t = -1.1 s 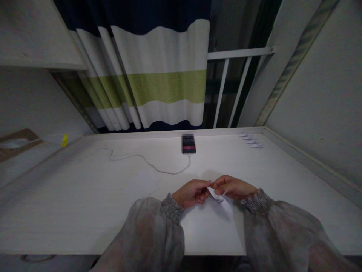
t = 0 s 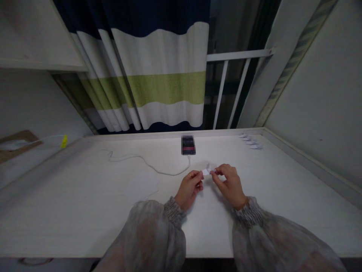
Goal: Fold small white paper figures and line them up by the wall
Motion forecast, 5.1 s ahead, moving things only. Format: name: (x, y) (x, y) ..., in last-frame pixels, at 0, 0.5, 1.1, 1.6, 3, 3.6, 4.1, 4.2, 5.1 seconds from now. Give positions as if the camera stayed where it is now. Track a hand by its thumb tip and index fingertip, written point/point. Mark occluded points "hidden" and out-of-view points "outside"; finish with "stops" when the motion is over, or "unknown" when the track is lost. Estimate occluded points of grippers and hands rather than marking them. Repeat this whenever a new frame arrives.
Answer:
white paper crane: (208, 172) (207, 175) (207, 176) (215, 170) (258, 152) (258, 152) (259, 151) stops
left hand: (204, 173)/(202, 177) (207, 177)/(203, 179) (206, 176)/(202, 181) (200, 170)/(202, 175) (209, 175)/(208, 178) (210, 175)/(209, 178) (210, 177)/(207, 179) (208, 177)/(206, 179) (160, 191)/(155, 178)
right hand: (212, 173)/(214, 175) (212, 175)/(214, 178) (212, 176)/(214, 180) (223, 169)/(223, 171) (269, 150)/(267, 152) (271, 149)/(271, 148) (277, 148)/(271, 149) (248, 157)/(245, 160) (197, 178)/(197, 184)

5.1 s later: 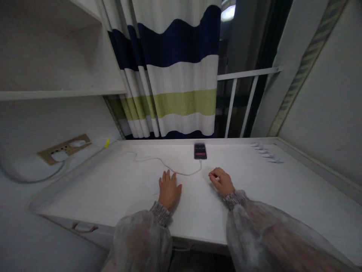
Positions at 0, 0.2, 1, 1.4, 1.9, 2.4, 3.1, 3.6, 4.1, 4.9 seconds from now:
white square paper sheet: (159, 187) (157, 188) (162, 184) (167, 170) (208, 174) (212, 175) (214, 179) (215, 181) (218, 179) (218, 179)
left hand: (179, 185)/(175, 174) (173, 186)/(164, 179) (164, 181)/(165, 183) (167, 170)/(167, 172) (196, 162)/(197, 166) (209, 168)/(209, 169) (201, 160)/(210, 168) (212, 174)/(210, 168) (213, 172)/(209, 173) (211, 168)/(210, 170)
right hand: (211, 174)/(211, 180) (209, 176)/(209, 181) (207, 178)/(209, 184) (207, 176)/(208, 182) (212, 169)/(209, 168) (212, 168)/(209, 168) (216, 172)/(212, 169) (218, 170)/(212, 168) (216, 169)/(214, 172) (216, 169)/(215, 172)

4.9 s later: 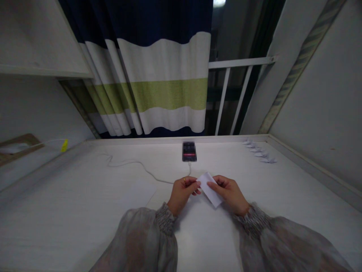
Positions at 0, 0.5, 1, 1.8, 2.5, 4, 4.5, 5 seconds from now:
white square paper sheet: (210, 190) (210, 189) (210, 190) (211, 193) (212, 196) (212, 198) (212, 196) (209, 201)
right hand: (208, 183)/(207, 185) (208, 183)/(207, 185) (208, 183)/(207, 185) (208, 182)/(204, 180) (210, 179)/(207, 184) (206, 182)/(204, 189) (207, 182)/(203, 189) (202, 189)/(204, 197)

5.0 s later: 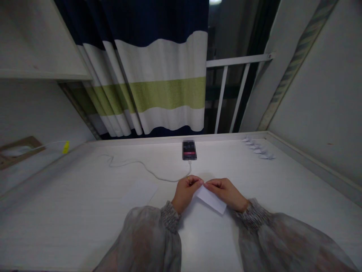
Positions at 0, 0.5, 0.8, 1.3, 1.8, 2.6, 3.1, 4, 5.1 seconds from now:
white square paper sheet: (210, 198) (208, 195) (208, 194) (207, 189) (205, 186) (206, 187) (205, 193) stops
left hand: (203, 181)/(203, 184) (200, 180)/(199, 181) (200, 180)/(199, 180) (205, 188)/(198, 177) (203, 185)/(196, 177) (203, 186)/(197, 178) (203, 183)/(200, 183) (204, 185)/(201, 182) (202, 184)/(194, 181)
right hand: (203, 187)/(205, 194) (205, 185)/(206, 193) (205, 186)/(204, 191) (207, 183)/(205, 187) (207, 182)/(207, 185) (207, 182)/(207, 186) (205, 187)/(205, 192) (206, 187)/(206, 192) (208, 183)/(208, 193)

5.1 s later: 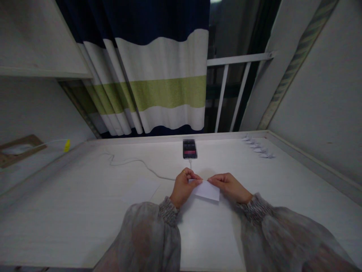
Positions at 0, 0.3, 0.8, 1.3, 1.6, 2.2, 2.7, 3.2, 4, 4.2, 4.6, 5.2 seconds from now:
white square paper sheet: (205, 190) (205, 190) (206, 190) (205, 187) (206, 191) (205, 188) (206, 187) (202, 182) (201, 182) (201, 183) (202, 182) (206, 193)
left hand: (202, 181)/(194, 178) (203, 181)/(194, 178) (203, 181)/(194, 177) (202, 180)/(193, 178) (205, 185)/(201, 181) (204, 183)/(202, 184) (204, 184)/(202, 183) (200, 177)/(198, 178) (199, 176)/(199, 178) (200, 176)/(199, 178) (198, 175)/(198, 178) (204, 184)/(206, 186)

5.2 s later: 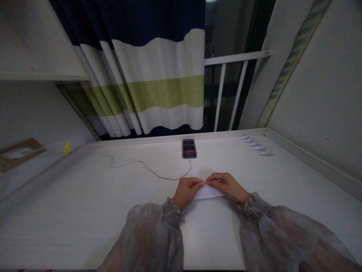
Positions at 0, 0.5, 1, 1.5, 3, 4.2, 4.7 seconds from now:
white square paper sheet: (207, 192) (207, 190) (205, 184) (210, 186) (206, 180) (206, 180) (211, 183)
left hand: (205, 184)/(207, 186) (203, 182)/(204, 186) (200, 178)/(200, 181) (202, 180)/(202, 182) (201, 177)/(199, 178) (202, 178)/(202, 177) (208, 185)/(206, 180)
right hand: (207, 182)/(205, 185) (211, 180)/(211, 184) (214, 173)/(213, 174) (213, 177)/(214, 179) (206, 181)/(204, 181) (213, 186)/(201, 171) (209, 177)/(210, 179)

